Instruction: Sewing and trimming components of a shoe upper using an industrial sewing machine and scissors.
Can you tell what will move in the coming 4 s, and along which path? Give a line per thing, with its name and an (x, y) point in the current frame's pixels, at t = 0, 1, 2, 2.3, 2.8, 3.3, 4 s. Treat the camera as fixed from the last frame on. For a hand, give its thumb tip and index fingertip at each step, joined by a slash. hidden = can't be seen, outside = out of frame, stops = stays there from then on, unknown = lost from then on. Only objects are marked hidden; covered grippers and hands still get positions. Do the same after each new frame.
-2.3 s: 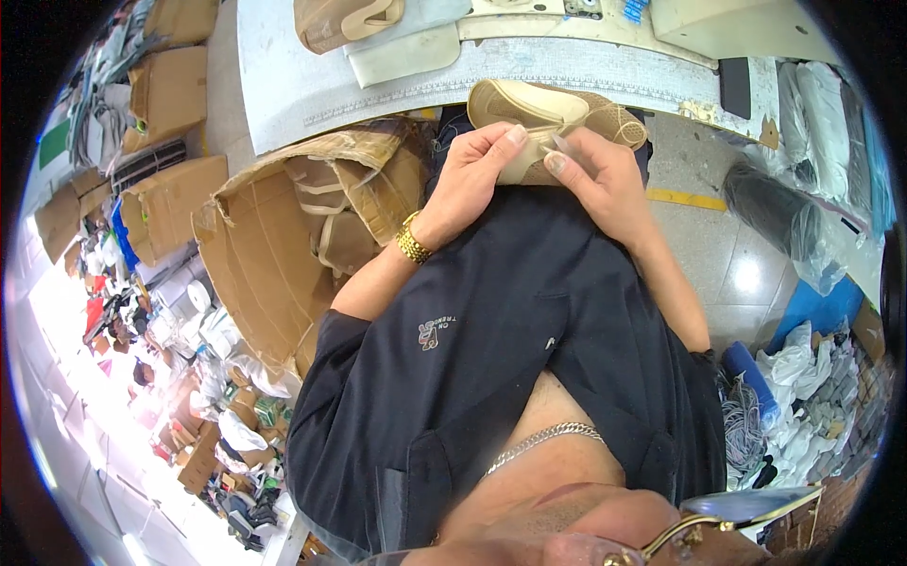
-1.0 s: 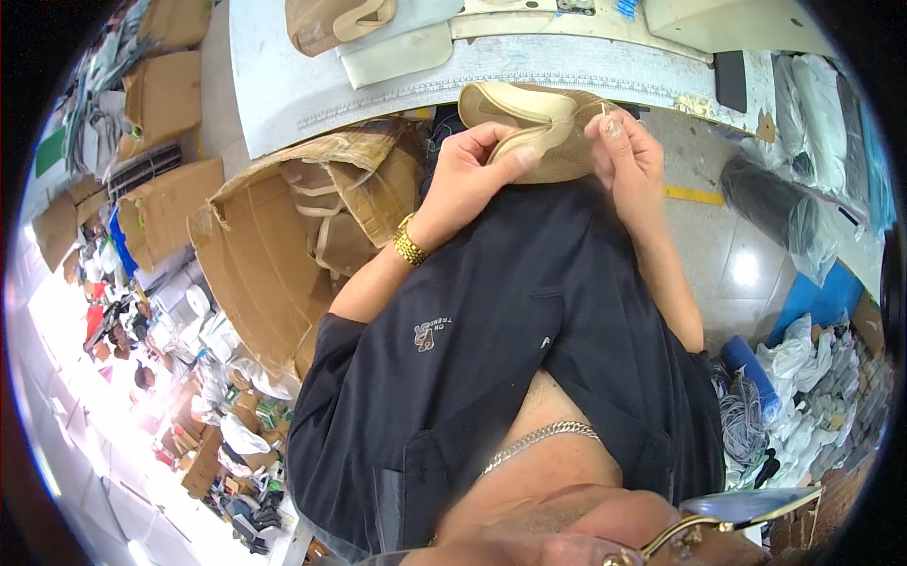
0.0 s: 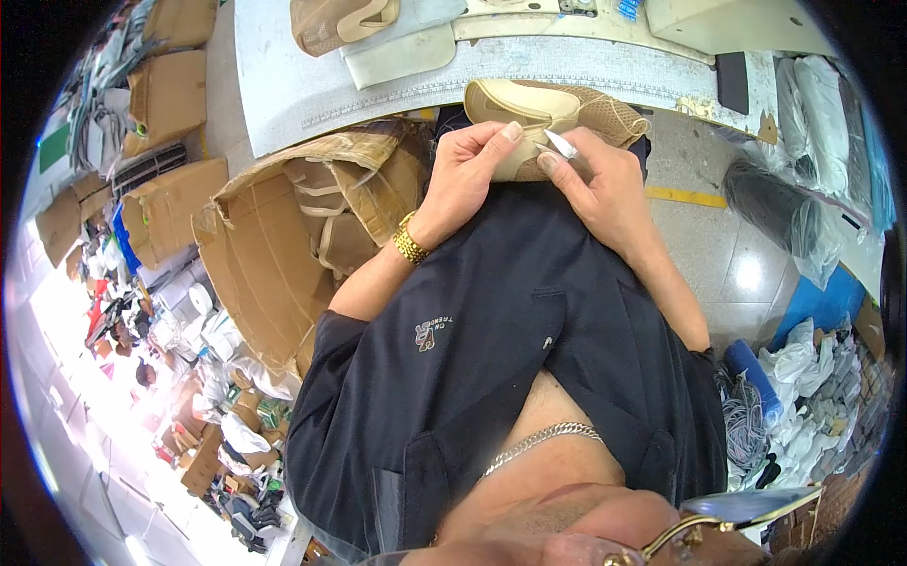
tan mesh piece with cream trim: (553, 125) (555, 124) (494, 96) (409, 61) hidden hidden hidden
tan mesh piece with cream trim: (342, 21) (342, 21) (342, 21) (342, 21) (342, 21) (334, 8) (375, 16)
small blue-handled thread snips: (563, 144) (555, 150) (642, 65) (640, 34) (641, 44) stops
left hand: (514, 130)/(530, 140) (522, 138)/(537, 151) (440, 121)/(445, 113) (339, 91)/(346, 78) unknown
right hand: (543, 161)/(557, 150) (542, 163)/(557, 156) (625, 66)/(626, 60) (621, 40)/(630, 25) (578, 67)/(581, 51) (577, 66)/(580, 51) (529, 68)/(538, 34)

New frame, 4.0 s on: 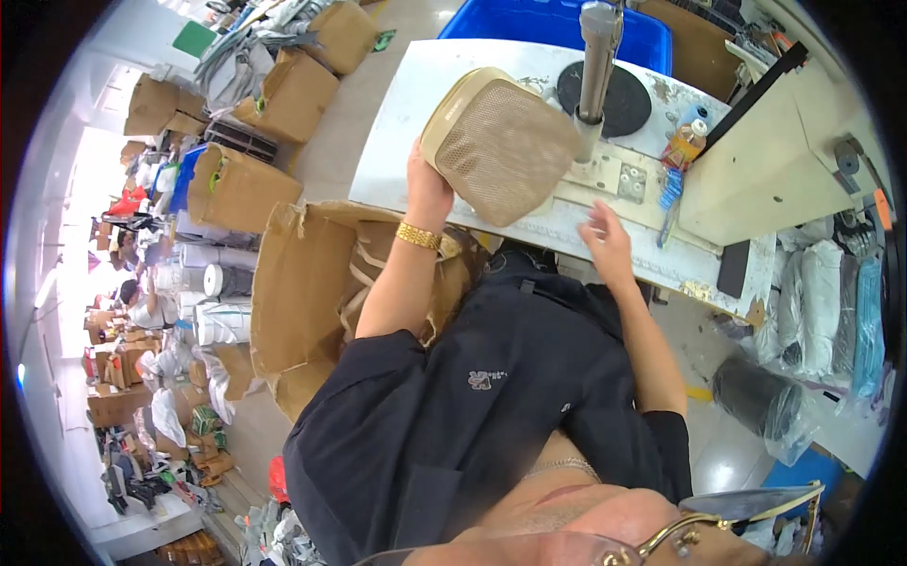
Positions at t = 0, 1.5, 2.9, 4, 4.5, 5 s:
tan mesh piece with cream trim: (499, 146) (596, 212) (565, 273) (601, 198) (594, 137) (591, 80)
left hand: (438, 135)/(443, 122) (550, 248)/(554, 252) (567, 265)/(572, 257) (570, 252)/(564, 243) (597, 142)/(581, 118) (601, 50)/(560, 39)
right hand: (581, 231)/(596, 207) (557, 187)/(571, 163) (596, 257)/(601, 243) (610, 270)/(624, 244) (632, 75)/(632, 87) (624, 26)/(617, 37)

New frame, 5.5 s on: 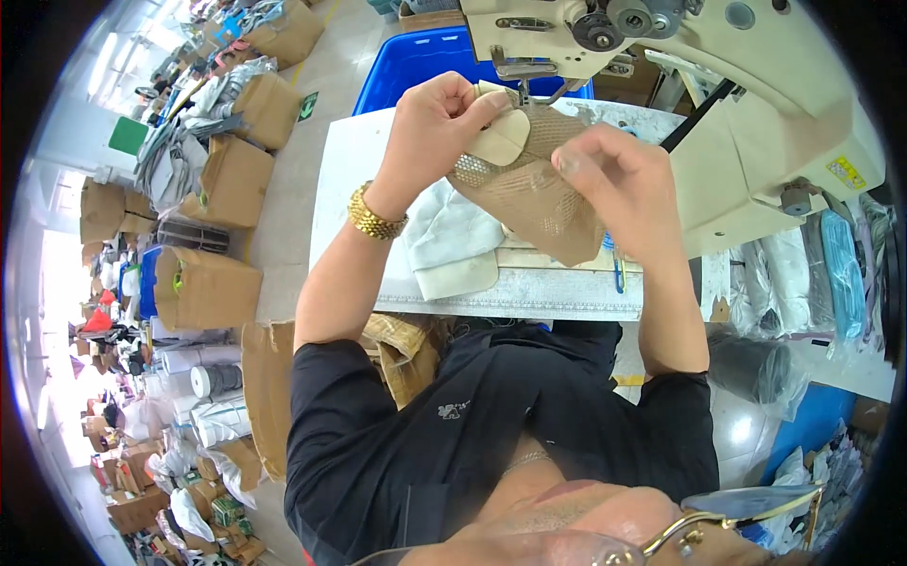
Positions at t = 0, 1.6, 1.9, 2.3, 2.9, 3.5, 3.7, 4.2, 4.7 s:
tan mesh piece with cream trim: (527, 177) (535, 156) (541, 148) (537, 147) (537, 147) (524, 151) (526, 148) (524, 144) (529, 139)
left hand: (505, 106)/(471, 119) (504, 90)/(488, 88) (500, 85)/(486, 84) (497, 87)/(484, 86) (498, 87)/(486, 87) (503, 104)/(497, 96) stops
right hand: (552, 168)/(558, 154) (551, 109)/(546, 95) (559, 112)/(545, 95) (562, 112)/(544, 106) (565, 110)/(546, 98) (559, 140)/(553, 113) (553, 129)/(550, 113) (545, 134)/(551, 111) (548, 126)/(559, 90)

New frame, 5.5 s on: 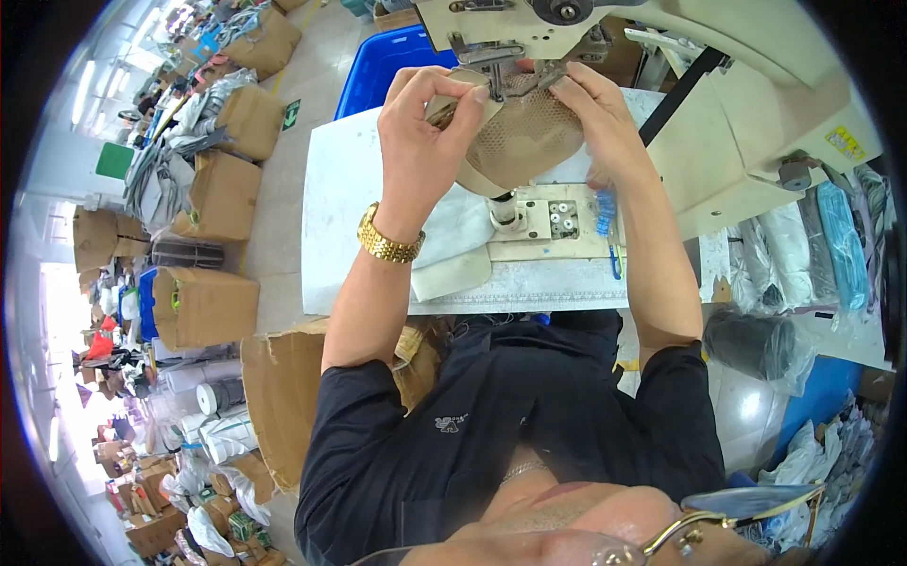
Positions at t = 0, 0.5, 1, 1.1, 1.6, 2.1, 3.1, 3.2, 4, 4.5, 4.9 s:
tan mesh piece with cream trim: (513, 130) (508, 126) (493, 122) (498, 118) (507, 125) (525, 127) (541, 118) (539, 114) (563, 133) stops
left hand: (481, 96)/(466, 93) (478, 97)/(461, 101) (474, 101)/(456, 115) (470, 105)/(455, 114) (465, 145)/(489, 128) (469, 133)/(488, 119) (481, 139)/(492, 123) (480, 137)/(490, 122) (477, 137)/(490, 119) (474, 131)/(482, 110) (477, 130)/(479, 100)
right hand: (551, 81)/(525, 66) (550, 71)/(529, 73) (592, 159)/(582, 132) (553, 208)/(519, 197) (552, 180)/(518, 166) (571, 179)/(529, 165) (571, 171)/(530, 152) (583, 165)/(546, 144) (589, 194)/(564, 160) (565, 225)/(541, 190) (577, 255)/(557, 236)

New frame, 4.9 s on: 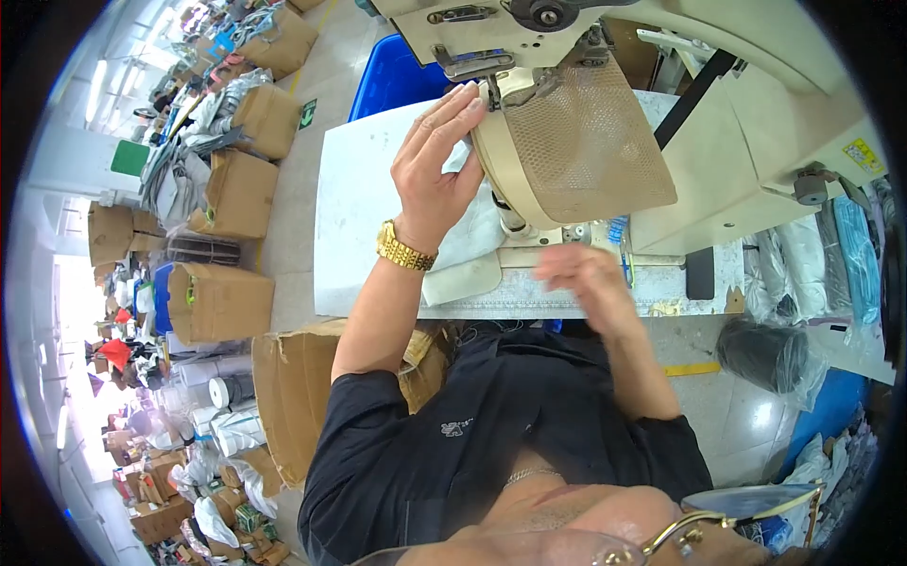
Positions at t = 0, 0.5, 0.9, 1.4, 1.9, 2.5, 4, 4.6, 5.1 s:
tan mesh piece with cream trim: (571, 144) (563, 168) (565, 162) (564, 158) (562, 153) (563, 145) (554, 146) (547, 180) (513, 188)
left hand: (484, 135)/(485, 104) (488, 142)/(494, 119) (486, 136)/(497, 117) (480, 135)/(494, 116) (482, 132)/(493, 112) (484, 130)/(494, 110) (491, 134)/(499, 116) (490, 158)/(471, 126) (487, 139)/(470, 117)
right hand: (585, 264)/(566, 244) (617, 223)/(623, 213) (620, 218)/(623, 214) (620, 210)/(625, 212) (621, 197)/(624, 200) (627, 170)/(623, 156) (581, 172)/(578, 147) (565, 155)/(546, 123) (542, 179)/(545, 120)

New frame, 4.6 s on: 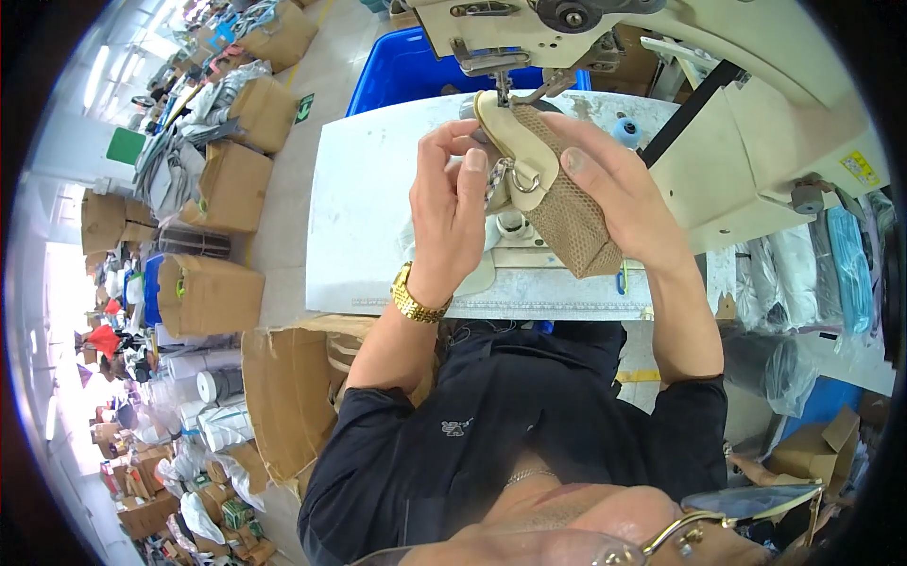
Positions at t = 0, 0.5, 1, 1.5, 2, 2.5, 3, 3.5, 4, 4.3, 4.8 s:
tan mesh piece with cream trim: (546, 181) (511, 188) (494, 194) (480, 186) (481, 185) (481, 181) (483, 179) (489, 172) (499, 158) (508, 151) (509, 149)
left hand: (489, 158)/(471, 126) (487, 139)/(470, 117) (482, 117)/(473, 107) (490, 137)/(468, 100) (496, 126)/(483, 86) (485, 125)/(477, 82) (485, 116)/(467, 79) (487, 116)/(465, 82) (485, 124)/(463, 101) (486, 124)/(464, 101) (488, 119)/(458, 106)
right hand: (564, 157)/(546, 125) (541, 180)/(545, 122) (520, 166)/(533, 108) (500, 167)/(526, 105) (506, 158)/(522, 92) (504, 147)/(519, 84) (509, 134)/(517, 89) (489, 209)/(490, 176) (528, 176)/(535, 167) (527, 139)/(537, 112) (536, 130)/(540, 112)

